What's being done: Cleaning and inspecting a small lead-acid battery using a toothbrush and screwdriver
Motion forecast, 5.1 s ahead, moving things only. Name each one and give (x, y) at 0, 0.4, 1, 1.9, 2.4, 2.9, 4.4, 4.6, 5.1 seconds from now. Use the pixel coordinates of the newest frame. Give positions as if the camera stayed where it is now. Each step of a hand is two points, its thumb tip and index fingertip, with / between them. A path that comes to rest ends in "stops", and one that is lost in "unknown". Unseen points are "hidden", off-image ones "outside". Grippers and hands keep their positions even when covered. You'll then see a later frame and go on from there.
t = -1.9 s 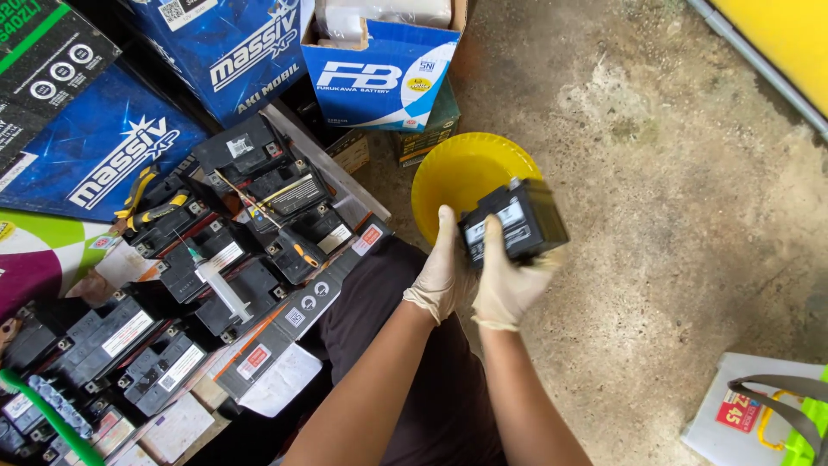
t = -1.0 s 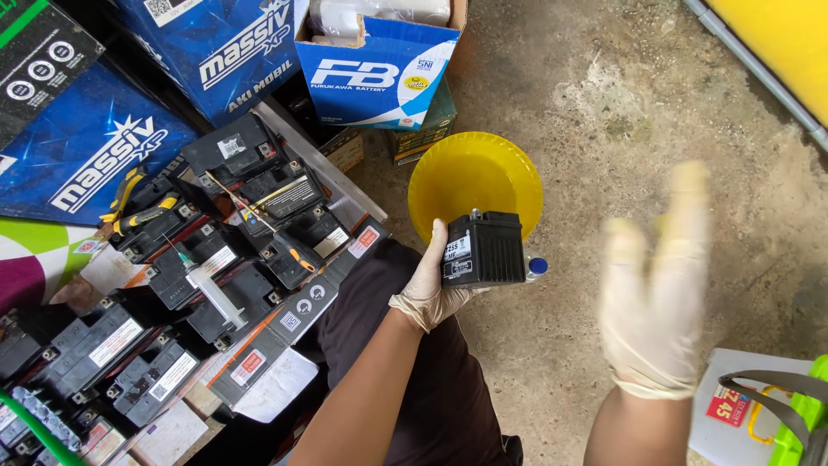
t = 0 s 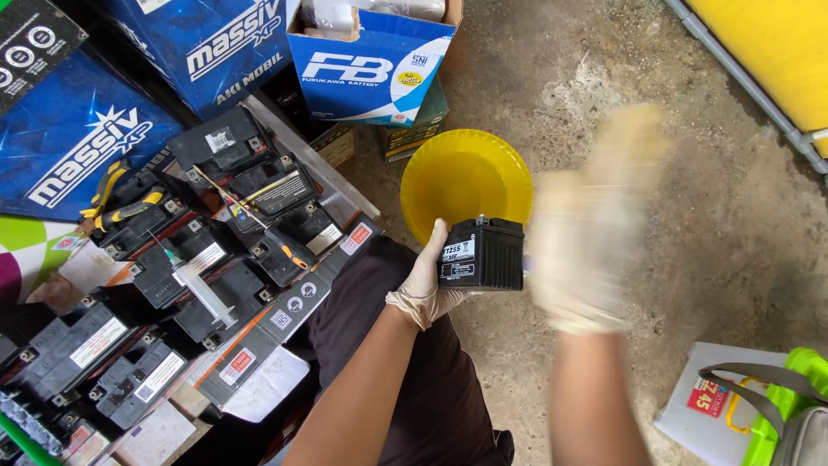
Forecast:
small black lead-acid battery: (481, 255) (466, 260) (471, 256) (476, 255) (486, 246) (486, 240) (507, 194) (514, 190) (553, 172)
left hand: (442, 216)/(480, 223) (447, 226)/(481, 237) (451, 217)/(486, 230) (453, 214)/(488, 230) (447, 205)/(484, 222) (467, 216)/(476, 227) (430, 222)/(462, 219) (430, 222)/(461, 218) (441, 223)/(467, 220)
right hand: (455, 205)/(499, 160) (470, 204)/(514, 162) (485, 177)/(546, 136) (504, 162)/(531, 139) (499, 255)/(563, 219) (510, 221)/(521, 216) (479, 217)/(515, 187) (485, 209)/(525, 190) (496, 185)/(548, 167)

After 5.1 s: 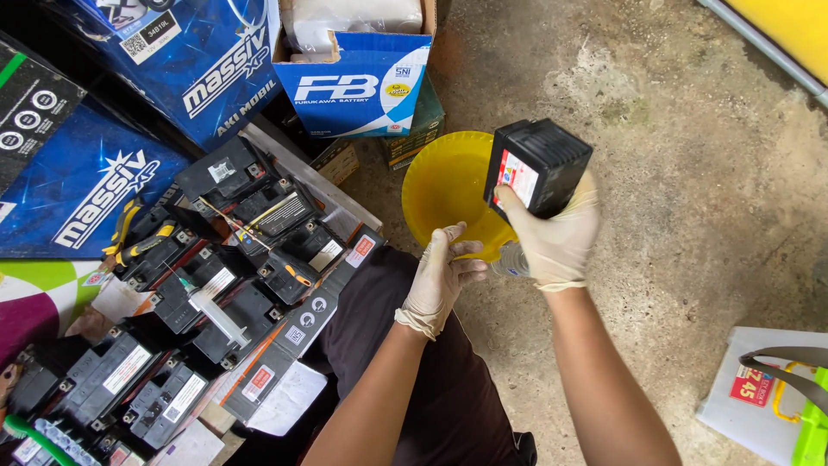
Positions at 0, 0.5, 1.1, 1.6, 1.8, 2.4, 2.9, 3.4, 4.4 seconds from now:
small black lead-acid battery: (537, 170) (469, 228) (472, 240) (471, 247) (472, 241) (473, 247) (469, 252) (470, 257) (476, 253)
left hand: (436, 230)/(464, 224) (434, 213)/(481, 226) (433, 210)/(471, 225) (438, 222)/(473, 234) (432, 209)/(467, 228) (447, 223)/(477, 238) (444, 220)/(480, 241) (448, 230)/(484, 245) (445, 237)/(477, 244)
right hand: (481, 188)/(531, 166) (428, 248)/(481, 230) (485, 156)/(510, 126) (475, 178)/(508, 144) (686, 68)/(729, 57) (467, 186)/(500, 155) (466, 184)/(517, 118) (486, 199)/(520, 147) (495, 286)/(512, 256)

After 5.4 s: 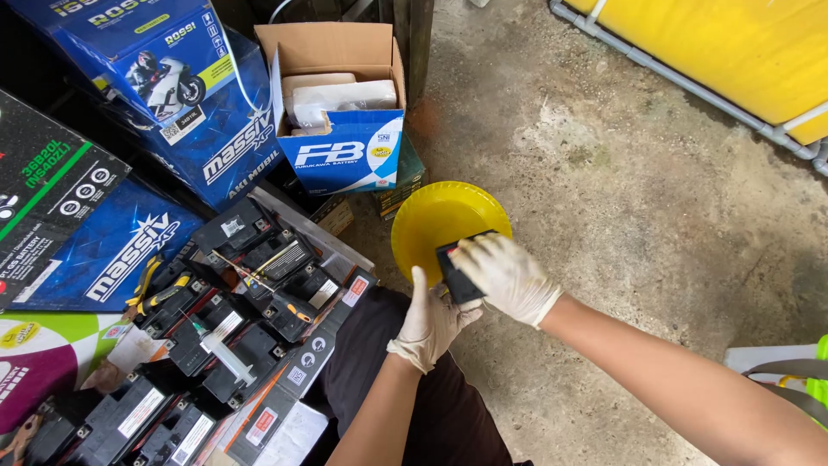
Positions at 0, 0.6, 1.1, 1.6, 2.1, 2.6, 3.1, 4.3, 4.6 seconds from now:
small black lead-acid battery: (466, 269) (466, 213) (539, 144) (490, 218) (496, 224) (595, 152) (448, 254) (545, 158) (469, 239)
left hand: (414, 269)/(458, 272) (377, 266)/(418, 255) (382, 264)/(424, 257) (384, 263)/(423, 257) (384, 264)/(422, 259) (385, 265)/(423, 258) (383, 265)/(427, 260) (383, 261)/(421, 255) (383, 264)/(420, 256)
right hand: (468, 271)/(456, 255) (446, 236)/(470, 208) (497, 145)/(550, 117) (457, 210)/(490, 203) (501, 191)/(495, 201) (562, 125)/(614, 113) (432, 266)/(453, 239) (500, 160)/(579, 125) (447, 249)/(473, 228)

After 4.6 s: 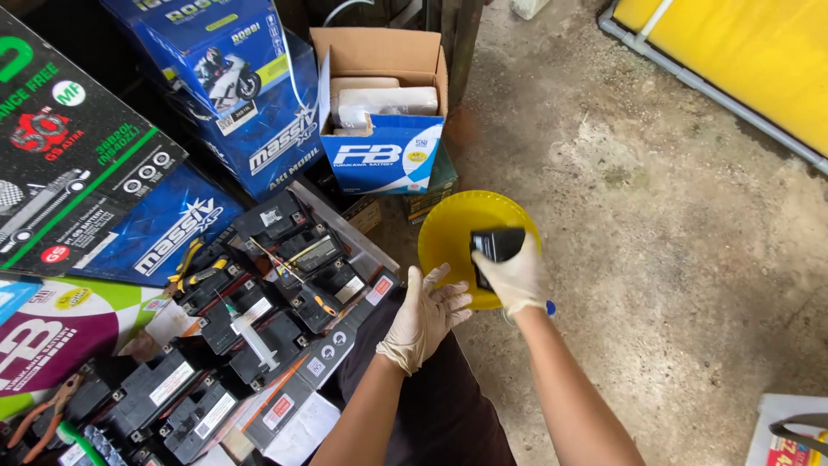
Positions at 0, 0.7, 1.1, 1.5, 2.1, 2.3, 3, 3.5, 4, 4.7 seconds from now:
small black lead-acid battery: (498, 254) (514, 234) (603, 183) (529, 230) (648, 175) (561, 237) (514, 224) (487, 217) (533, 198) (532, 209)
right hand: (475, 261)/(504, 243) (484, 225)/(528, 215) (564, 173)/(630, 153) (524, 213)/(541, 216) (678, 191)/(665, 150) (604, 234)/(573, 216) unknown

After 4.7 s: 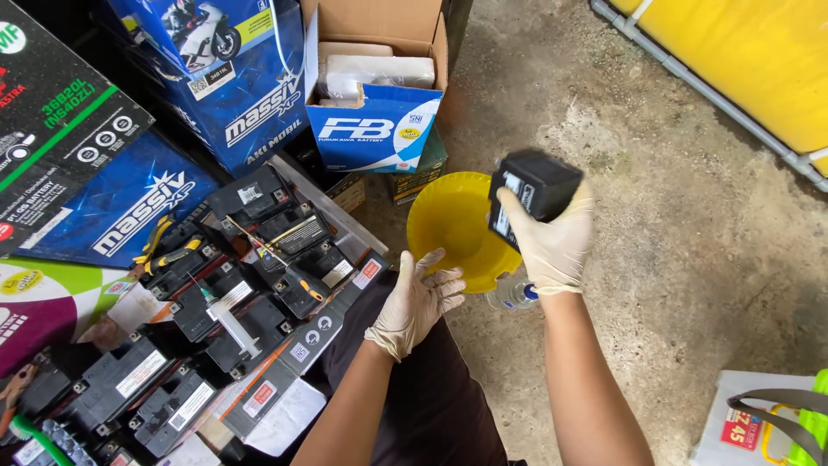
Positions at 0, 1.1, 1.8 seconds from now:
small black lead-acid battery: (533, 194) (450, 278) (450, 276)
left hand: (404, 254)/(442, 251) (440, 248)/(462, 257) (433, 250)/(455, 262)
right hand: (496, 192)/(543, 175) (430, 299)/(466, 260) (490, 283)/(470, 290)

